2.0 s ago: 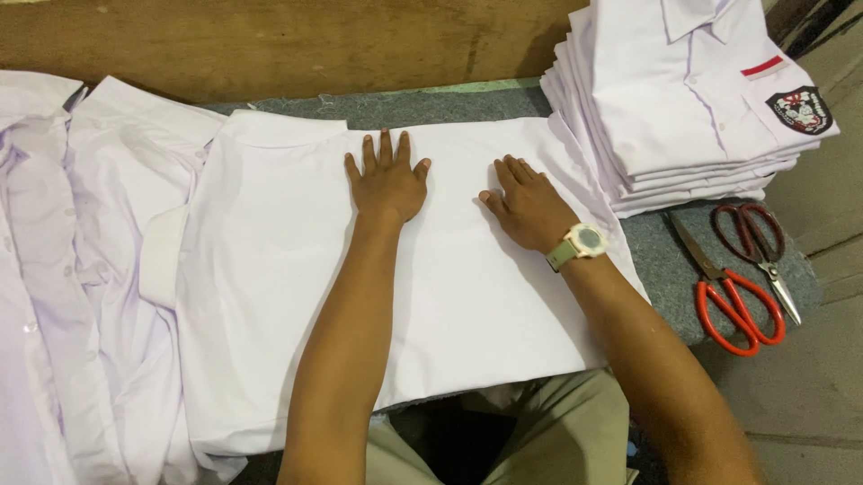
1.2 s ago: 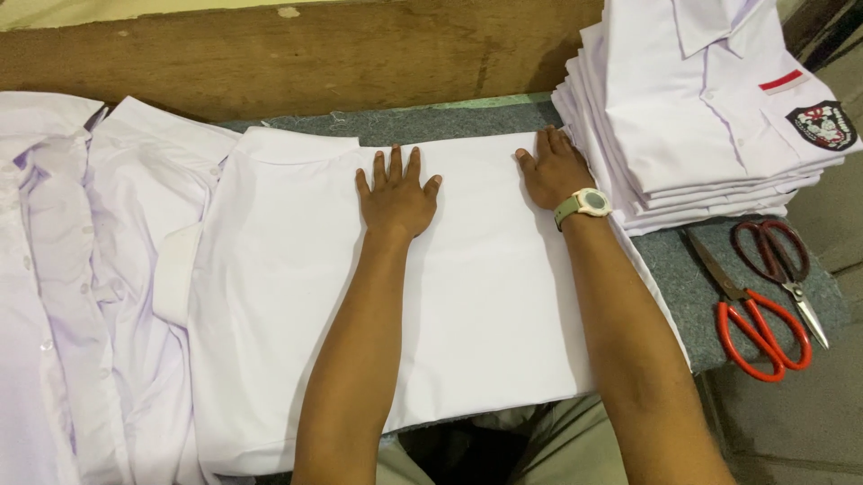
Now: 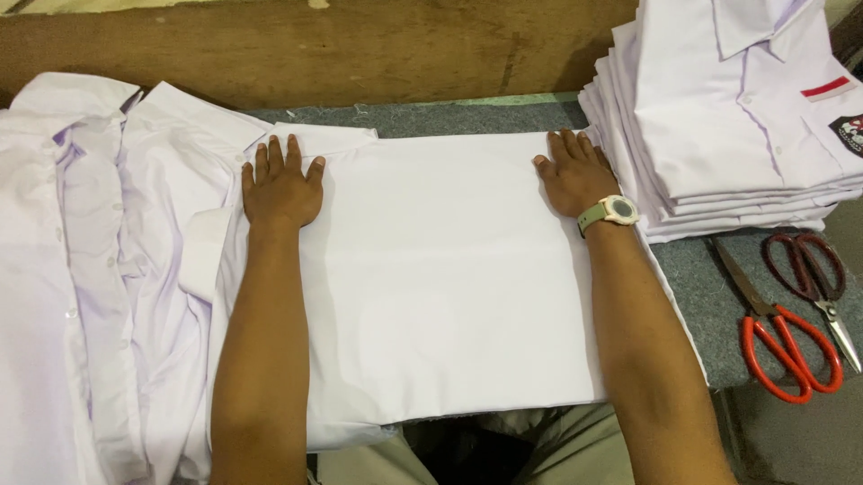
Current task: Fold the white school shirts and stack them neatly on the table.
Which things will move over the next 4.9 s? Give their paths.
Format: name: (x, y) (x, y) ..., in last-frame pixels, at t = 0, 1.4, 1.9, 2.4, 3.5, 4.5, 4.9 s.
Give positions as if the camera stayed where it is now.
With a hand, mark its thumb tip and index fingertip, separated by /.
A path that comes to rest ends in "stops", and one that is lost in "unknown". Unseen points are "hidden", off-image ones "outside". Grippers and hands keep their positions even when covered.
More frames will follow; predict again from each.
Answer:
white school shirt: (442, 279) (430, 284) (421, 299) (424, 305) (439, 262) stops
left hand: (319, 158)/(290, 143) (219, 464)/(230, 470) unknown
right hand: (538, 155)/(552, 137) (666, 417)/(643, 359) (695, 437)/(651, 404) (713, 410)/(689, 385) (653, 307)/(651, 281) (646, 308)/(643, 282) (645, 307)/(642, 282)

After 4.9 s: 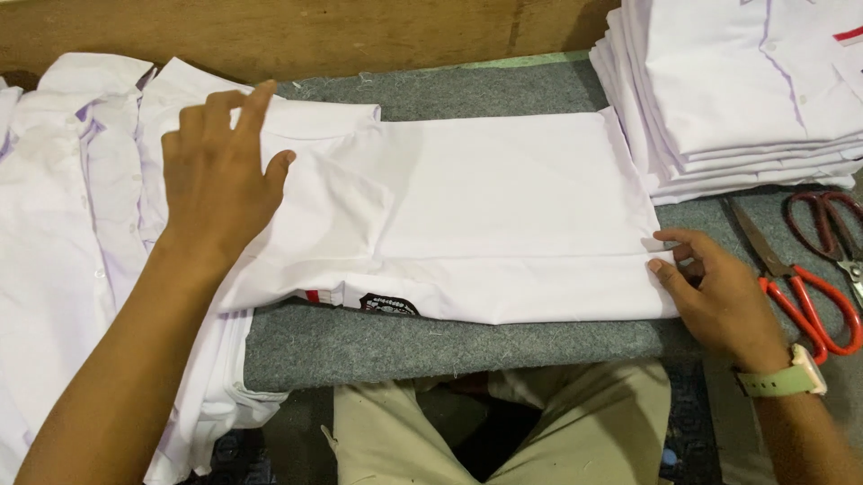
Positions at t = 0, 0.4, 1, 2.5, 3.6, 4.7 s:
left hand: (286, 160)/(266, 98) (229, 283)/(212, 293) (201, 319)/(200, 329) (227, 307)/(197, 300) (372, 355)/(354, 292) (316, 332)/(295, 279)
right hand: (657, 265)/(656, 240) (664, 275)/(668, 251) (666, 311)/(683, 269) (663, 293)/(673, 267) (481, 369)/(505, 303) (609, 339)/(633, 278)

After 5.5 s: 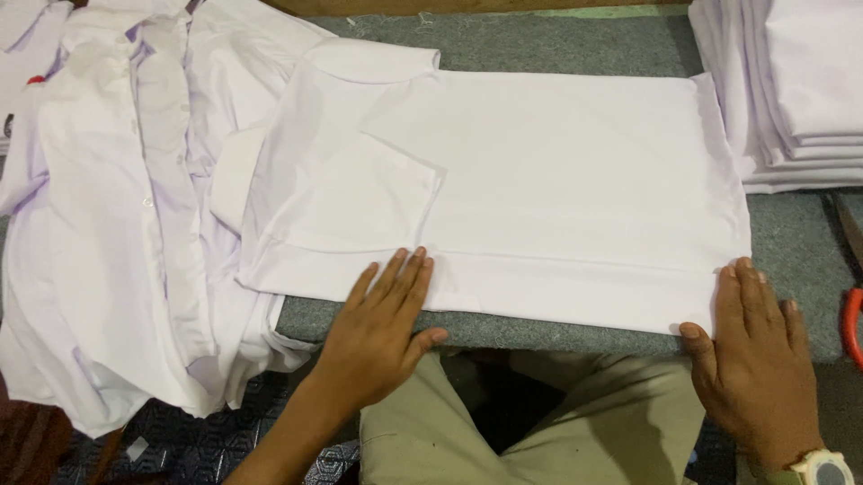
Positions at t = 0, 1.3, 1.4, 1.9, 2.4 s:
left hand: (444, 333)/(429, 264) (470, 320)/(461, 256) (431, 309)/(419, 248) (355, 285)/(337, 233) (281, 258)/(254, 251)
right hand: (684, 328)/(726, 272) (563, 336)/(590, 269) (619, 338)/(647, 272) (682, 335)/(708, 277) (698, 286)/(698, 277)

